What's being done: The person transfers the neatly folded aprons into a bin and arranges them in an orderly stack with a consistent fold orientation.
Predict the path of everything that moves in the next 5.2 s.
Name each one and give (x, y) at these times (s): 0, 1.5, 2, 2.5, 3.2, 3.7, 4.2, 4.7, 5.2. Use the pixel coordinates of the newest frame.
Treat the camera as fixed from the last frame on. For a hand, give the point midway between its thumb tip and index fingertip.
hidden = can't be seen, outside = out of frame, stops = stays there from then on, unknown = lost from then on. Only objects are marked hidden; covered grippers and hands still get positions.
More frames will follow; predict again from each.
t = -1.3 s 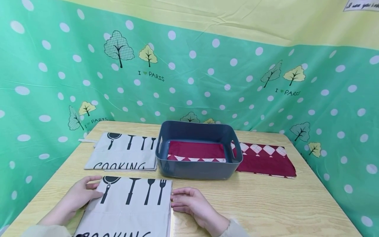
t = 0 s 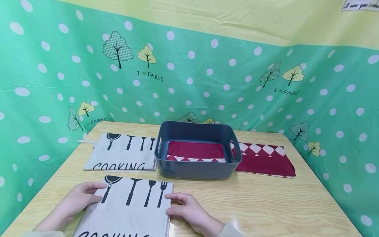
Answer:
white folded apron with utensil print: (129, 209) (130, 206) (131, 203) (133, 201) (137, 196) (141, 192) (147, 189) (150, 187) (155, 182)
left hand: (100, 194) (99, 192) (99, 187) (100, 184) (103, 180) (106, 175) (111, 173) (115, 171) (119, 167)
right hand: (162, 206) (166, 204) (168, 201) (170, 199) (175, 193) (180, 189) (186, 184) (191, 181) (196, 175)

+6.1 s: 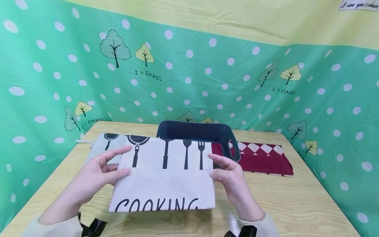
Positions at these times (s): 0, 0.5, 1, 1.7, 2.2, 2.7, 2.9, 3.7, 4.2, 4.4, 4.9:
white folded apron with utensil print: (165, 174) (170, 170) (177, 165) (184, 162) (189, 159) (194, 153) (195, 149) (196, 136) stops
left hand: (126, 159) (130, 154) (136, 148) (144, 146) (150, 143) (154, 138) (155, 135) (158, 125) (160, 123) (162, 123) (164, 123)
right hand: (208, 165) (214, 159) (220, 154) (226, 151) (229, 150) (232, 148) (232, 143) (231, 129) (227, 129) stops

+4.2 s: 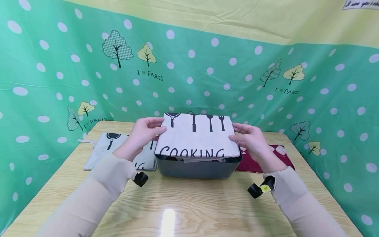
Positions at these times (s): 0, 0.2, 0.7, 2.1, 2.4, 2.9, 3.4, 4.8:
white folded apron with utensil print: (197, 135) (198, 135) (198, 135) (196, 152) stops
left hand: (162, 123) (164, 123) (166, 123) (163, 124) (164, 122) (167, 126) (171, 133) (187, 160)
right hand: (229, 129) (229, 129) (228, 129) (232, 131) (235, 130) (241, 132) (247, 139) (253, 155)

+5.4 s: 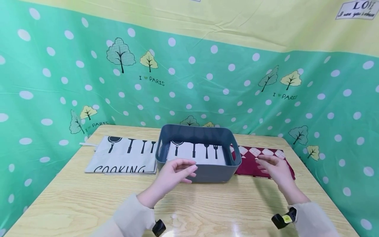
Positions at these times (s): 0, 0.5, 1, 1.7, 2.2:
left hand: (194, 167) (201, 173) (205, 175) (213, 184) (218, 189)
right hand: (257, 158) (263, 159) (270, 160) (281, 165) (284, 167)

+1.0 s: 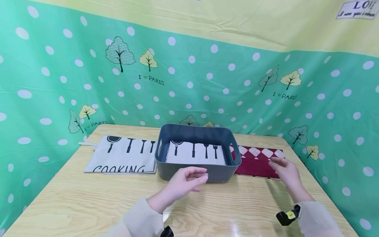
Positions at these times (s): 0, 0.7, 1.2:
left hand: (205, 175) (212, 184) (217, 189)
right hand: (270, 160) (280, 165) (284, 167)

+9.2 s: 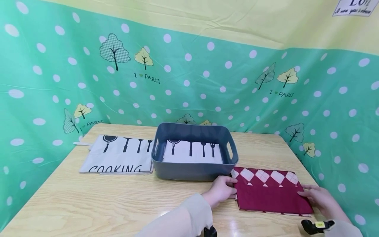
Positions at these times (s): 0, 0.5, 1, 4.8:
red folded apron with diamond pattern: (270, 191) (270, 194) (272, 195) (260, 171)
left hand: (237, 188) (242, 194) (245, 195) (228, 160)

